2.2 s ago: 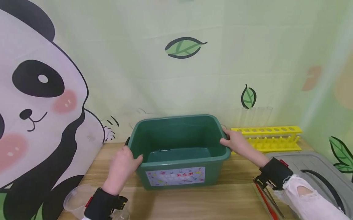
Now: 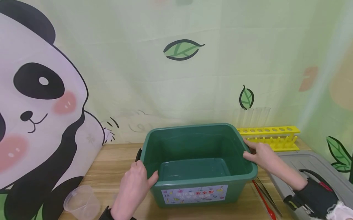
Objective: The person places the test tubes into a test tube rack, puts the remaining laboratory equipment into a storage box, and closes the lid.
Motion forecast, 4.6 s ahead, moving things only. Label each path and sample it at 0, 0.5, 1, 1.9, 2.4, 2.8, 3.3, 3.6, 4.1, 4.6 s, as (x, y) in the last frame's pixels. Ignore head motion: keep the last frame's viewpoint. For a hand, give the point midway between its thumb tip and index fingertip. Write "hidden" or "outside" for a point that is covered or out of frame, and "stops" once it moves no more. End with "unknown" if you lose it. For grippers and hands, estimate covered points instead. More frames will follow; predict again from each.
clear plastic measuring cup: (83, 203) (83, 203) (83, 203) (83, 203) (83, 203) (83, 205) (84, 204) (83, 201) (87, 185) (97, 161)
left hand: (149, 167) (150, 167) (146, 164) (98, 176) (93, 182) (94, 184) (94, 184) (94, 180) (97, 165) (107, 143)

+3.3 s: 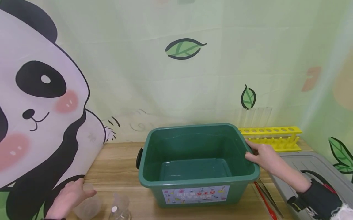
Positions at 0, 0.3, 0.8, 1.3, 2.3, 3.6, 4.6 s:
clear plastic measuring cup: (86, 203) (84, 200) (89, 183) (99, 159) (135, 135) (175, 157) (170, 160)
left hand: (95, 182) (95, 178) (98, 164) (108, 142) (142, 121) (179, 148) (173, 153)

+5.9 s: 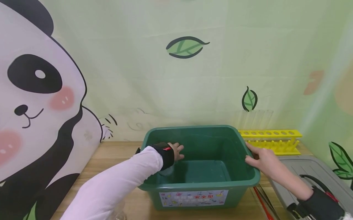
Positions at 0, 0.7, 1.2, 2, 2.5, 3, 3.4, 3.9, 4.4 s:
left hand: (174, 156) (172, 152) (174, 156) (181, 144) (180, 139) (161, 132) (143, 137) (128, 153) (122, 191)

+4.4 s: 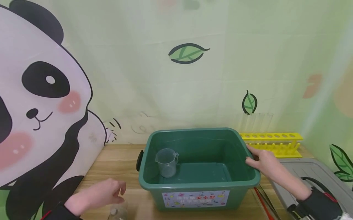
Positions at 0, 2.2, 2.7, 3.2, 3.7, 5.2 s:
small glass alcohol lamp: (118, 215) (120, 218) (117, 207) (115, 196) (112, 185) (152, 150)
left hand: (126, 192) (120, 208) unknown

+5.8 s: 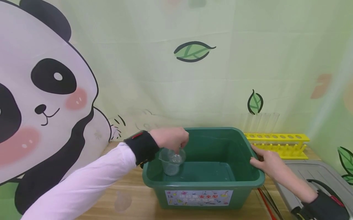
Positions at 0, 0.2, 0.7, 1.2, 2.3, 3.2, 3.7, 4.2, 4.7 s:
small glass alcohol lamp: (176, 156) (181, 157) (188, 165) (179, 175) (171, 177) stops
left hand: (175, 146) (180, 145) (189, 157) (183, 160) (178, 162) (174, 166) (177, 165) (165, 169) (175, 164)

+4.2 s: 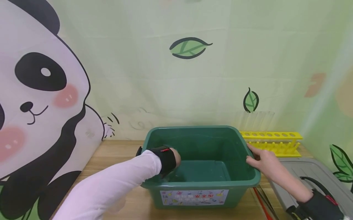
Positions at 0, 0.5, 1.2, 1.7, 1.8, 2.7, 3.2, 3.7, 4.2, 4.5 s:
left hand: (160, 169) (170, 163) (175, 155) (160, 140) (155, 140) (124, 160) (120, 180) (119, 185) (118, 187) (117, 187)

